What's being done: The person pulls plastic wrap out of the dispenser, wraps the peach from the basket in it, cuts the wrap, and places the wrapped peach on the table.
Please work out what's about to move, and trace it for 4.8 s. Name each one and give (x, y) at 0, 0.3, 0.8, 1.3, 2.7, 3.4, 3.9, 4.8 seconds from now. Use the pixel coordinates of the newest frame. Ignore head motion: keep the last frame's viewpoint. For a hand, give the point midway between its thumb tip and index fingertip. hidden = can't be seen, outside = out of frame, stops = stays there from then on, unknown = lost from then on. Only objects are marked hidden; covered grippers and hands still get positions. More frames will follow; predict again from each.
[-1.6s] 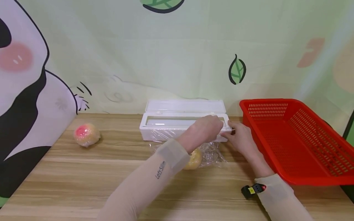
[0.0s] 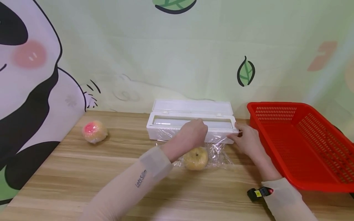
left hand: (196, 135) (191, 134) (176, 131) (173, 130) (162, 130) (159, 128) (173, 128) (194, 153)

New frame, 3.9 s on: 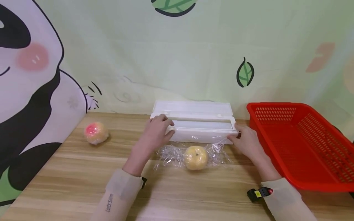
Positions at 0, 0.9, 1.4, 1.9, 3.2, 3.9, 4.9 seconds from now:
clear plastic wrap sheet: (196, 153) (207, 153) (207, 153) (208, 152) (206, 150) (204, 153) (193, 157)
left hand: (174, 129) (195, 153) (193, 149) (193, 151) (191, 148) (189, 151) (189, 148)
right hand: (224, 128) (225, 128) (223, 129) (222, 129) (218, 141) (214, 130) (192, 154)

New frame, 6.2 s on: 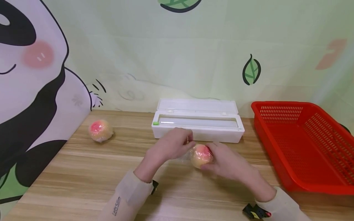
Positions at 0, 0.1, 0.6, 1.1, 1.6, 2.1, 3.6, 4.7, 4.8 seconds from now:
yellow-pink peach: (201, 156) (203, 154) (204, 147) (204, 143) (203, 140) (203, 139) (201, 136) (204, 136) (204, 136)
clear plastic wrap sheet: (199, 155) (200, 154) (202, 147) (203, 143) (203, 140) (202, 139) (202, 136) (206, 136) (206, 136)
left hand: (191, 142) (190, 142) (190, 137) (192, 131) (192, 128) (193, 125) (198, 129) (197, 120) (197, 120)
right hand: (198, 155) (198, 153) (198, 145) (198, 141) (200, 140) stops

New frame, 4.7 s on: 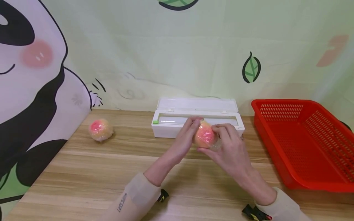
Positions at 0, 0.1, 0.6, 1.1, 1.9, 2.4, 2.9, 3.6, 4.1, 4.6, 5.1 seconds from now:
yellow-pink peach: (204, 134) (204, 134) (201, 133) (199, 127) (200, 125) (204, 127) (206, 129) (207, 131) (207, 132) (207, 132) (209, 134)
clear plastic wrap sheet: (206, 135) (206, 135) (204, 133) (206, 126) (209, 122) (208, 124) (209, 126) (207, 130) (207, 132) (207, 132) (209, 134)
left hand: (197, 118) (197, 119) (199, 125) (196, 121) (195, 119) (198, 121) (199, 123) (201, 125) (202, 126) (202, 126) (204, 128)
right hand: (201, 138) (201, 138) (200, 135) (203, 132) (207, 128) (205, 127) (205, 128) (205, 129) (204, 130) (205, 130) (203, 133)

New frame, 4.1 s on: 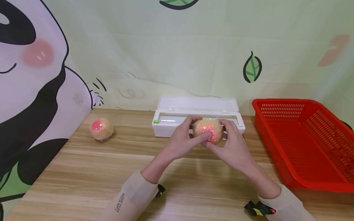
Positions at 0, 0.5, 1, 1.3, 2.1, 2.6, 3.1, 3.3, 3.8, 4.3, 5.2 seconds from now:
yellow-pink peach: (207, 131) (208, 132) (209, 134) (208, 134) (203, 129) (205, 129) (204, 130) (204, 131) (200, 138) (191, 140) (146, 135)
clear plastic wrap sheet: (207, 131) (208, 132) (209, 134) (208, 134) (203, 129) (205, 129) (204, 130) (204, 131) (200, 138) (191, 140) (146, 135)
left hand: (203, 125) (203, 126) (204, 128) (204, 127) (199, 120) (198, 115) (203, 125) (202, 126) (203, 135) (193, 139) (150, 131)
right hand: (204, 130) (205, 129) (203, 132) (203, 132) (204, 129) (205, 127) (205, 125) (205, 126) (201, 130) (198, 134) (197, 138)

